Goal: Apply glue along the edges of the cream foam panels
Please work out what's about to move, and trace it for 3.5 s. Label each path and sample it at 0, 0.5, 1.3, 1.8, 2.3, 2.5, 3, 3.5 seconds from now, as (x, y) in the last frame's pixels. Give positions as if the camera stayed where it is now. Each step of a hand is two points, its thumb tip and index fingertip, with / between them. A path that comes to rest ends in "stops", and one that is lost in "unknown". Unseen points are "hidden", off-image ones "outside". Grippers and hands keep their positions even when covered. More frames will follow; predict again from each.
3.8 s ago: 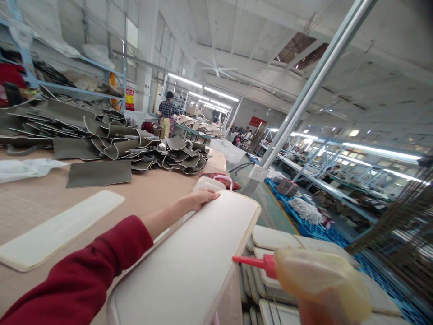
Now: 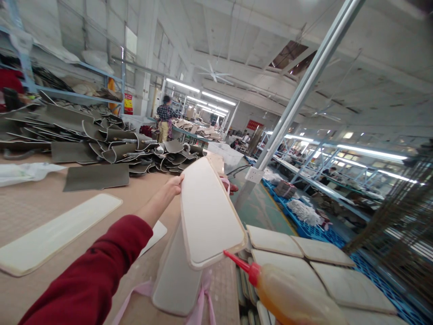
cream foam panel: (208, 215) (211, 204) (228, 233) (224, 242) (210, 238) (195, 242) (187, 247) (189, 246)
glue bottle with red nozzle: hidden hidden (253, 265) (286, 277) (324, 291) (340, 272) (328, 267) (334, 275)
left hand: (186, 176)/(189, 175) (183, 172)/(186, 172) (179, 231)/(187, 223) (233, 218)/(234, 205) (225, 216)/(229, 213) (214, 218)/(220, 217) (208, 219)/(214, 220) (210, 218)/(216, 220)

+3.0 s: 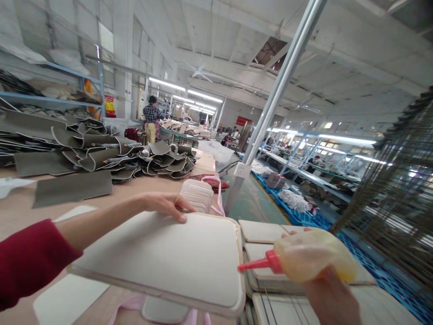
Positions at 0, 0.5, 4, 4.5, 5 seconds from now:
cream foam panel: (166, 257) (168, 256) (200, 239) (202, 233) (201, 227)
glue bottle with red nozzle: (310, 256) (316, 265) hidden hidden (275, 275)
left hand: (188, 224)/(197, 223) (189, 223)/(199, 223) (200, 205)/(203, 202) (201, 200)/(203, 198) (200, 195)/(199, 193)
right hand: (316, 263)/(313, 238) (326, 270)/(315, 241) unknown

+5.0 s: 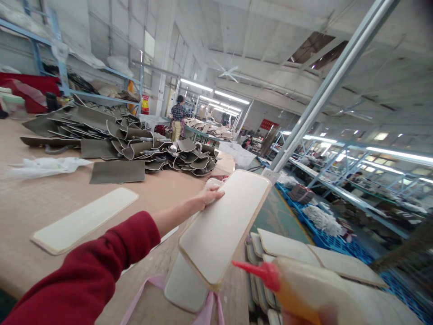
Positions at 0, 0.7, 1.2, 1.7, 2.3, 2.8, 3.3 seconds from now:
cream foam panel: (227, 226) (225, 247) (225, 246) (222, 244) (215, 239) (213, 227) (206, 232)
glue bottle with red nozzle: (313, 291) (302, 251) (301, 254) (304, 257) (274, 247) (248, 259) hidden
left hand: (228, 194)/(226, 192) (225, 220)/(230, 217) (225, 221)/(234, 212) (221, 218)/(233, 208) (216, 214)/(227, 205) (211, 208)/(222, 200) (205, 213)/(219, 213)
right hand: (301, 290)/(297, 267) (312, 253)/(318, 246) (305, 258)/(314, 253) (304, 261)/(315, 257) (279, 249)/(289, 244) (276, 257)/(277, 247) unknown

